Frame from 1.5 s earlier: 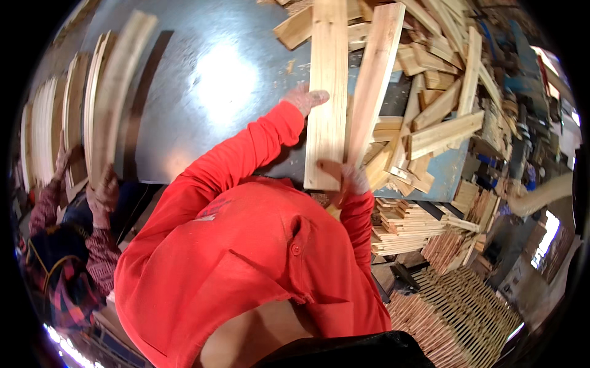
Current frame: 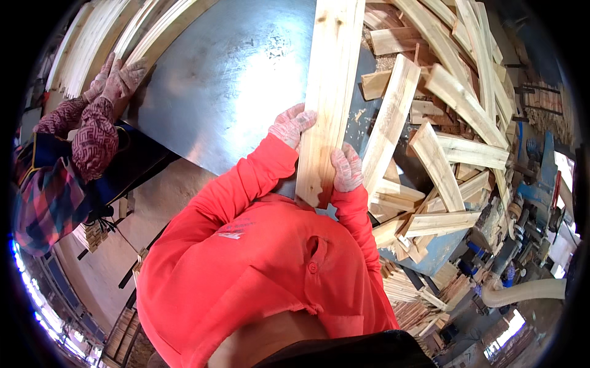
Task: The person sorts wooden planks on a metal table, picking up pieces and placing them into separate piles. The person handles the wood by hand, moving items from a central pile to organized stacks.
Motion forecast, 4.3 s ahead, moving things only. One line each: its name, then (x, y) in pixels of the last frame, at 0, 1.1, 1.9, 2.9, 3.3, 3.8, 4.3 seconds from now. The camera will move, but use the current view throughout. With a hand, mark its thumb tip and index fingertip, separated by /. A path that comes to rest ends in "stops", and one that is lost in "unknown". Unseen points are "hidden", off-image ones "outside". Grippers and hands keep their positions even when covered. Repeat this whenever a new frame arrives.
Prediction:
pale wooden plank: (330, 97) (255, 95) (271, 79) (282, 51) (252, 54) (217, 59) (204, 64)
pinkish wooden plank: (391, 124) (391, 124) (391, 124) (391, 124) (368, 121) (283, 88) (227, 79)
tan knotty wooden plank: hidden (386, 68) (263, 109) (280, 95) (278, 89) (224, 79) (207, 73)
light wooden plank with a knot: hidden (414, 96) (414, 96) (305, 94) (292, 91) (234, 81) (234, 67)
cream wooden plank: hidden hidden hidden (425, 30) (301, 114) (237, 83) (215, 79)
red-streaked wooden plank: hidden hidden (433, 101) (433, 101) (433, 101) (433, 101) (399, 139)
left hand: (314, 114)/(320, 106) (240, 109)/(235, 116) (261, 101)/(264, 100) (293, 106)/(293, 102) (292, 102)/(292, 102) (235, 79)/(220, 75) (207, 113)/(185, 78)
right hand: (336, 151)/(326, 141) (340, 86)/(387, 87) (328, 106)/(369, 92) (383, 55)/(421, 53) (340, 151)/(378, 137) (270, 74)/(287, 64) (364, 113)/(393, 91)

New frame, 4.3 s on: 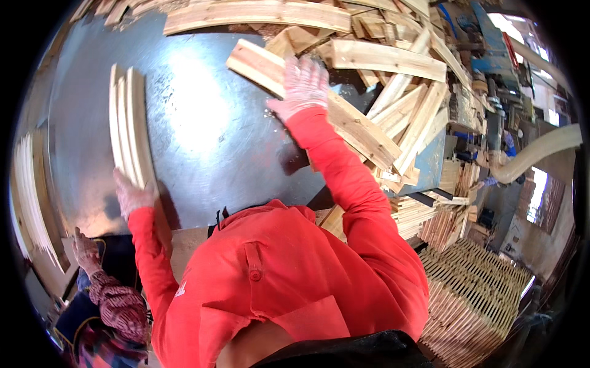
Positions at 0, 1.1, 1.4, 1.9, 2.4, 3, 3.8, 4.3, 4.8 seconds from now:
red-streaked wooden plank: (318, 103) (179, 131) (149, 149) (153, 144) (163, 143) (139, 163) (131, 182) (131, 182) hidden
wide knotty wooden plank: hidden (331, 109) (266, 102) (271, 122) (271, 122) (271, 115) (215, 125) (221, 111) (216, 123)
long tan wooden plank: (258, 15) (258, 15) (258, 15) (250, 12) (177, 122) (145, 158) (139, 179) (139, 179) hidden
thin pale wooden plank: hidden hidden hidden hidden hidden hidden hidden (398, 30) (229, 104)
left hand: (150, 184)/(113, 171) (188, 178)/(183, 169) (162, 183)/(155, 179) (169, 191)/(160, 181) (169, 165)/(161, 161) (159, 201)/(142, 195) (229, 152)/(236, 137) (220, 157)/(220, 148) (218, 149)/(218, 146)
right hand: (277, 92)/(291, 55) (297, 117)/(271, 97) (265, 178)/(238, 165) (253, 16)/outside (178, 104)/(172, 100) (265, 120)/(284, 81) (336, 40)/outside (348, 13)/outside (228, 142)/(226, 112)

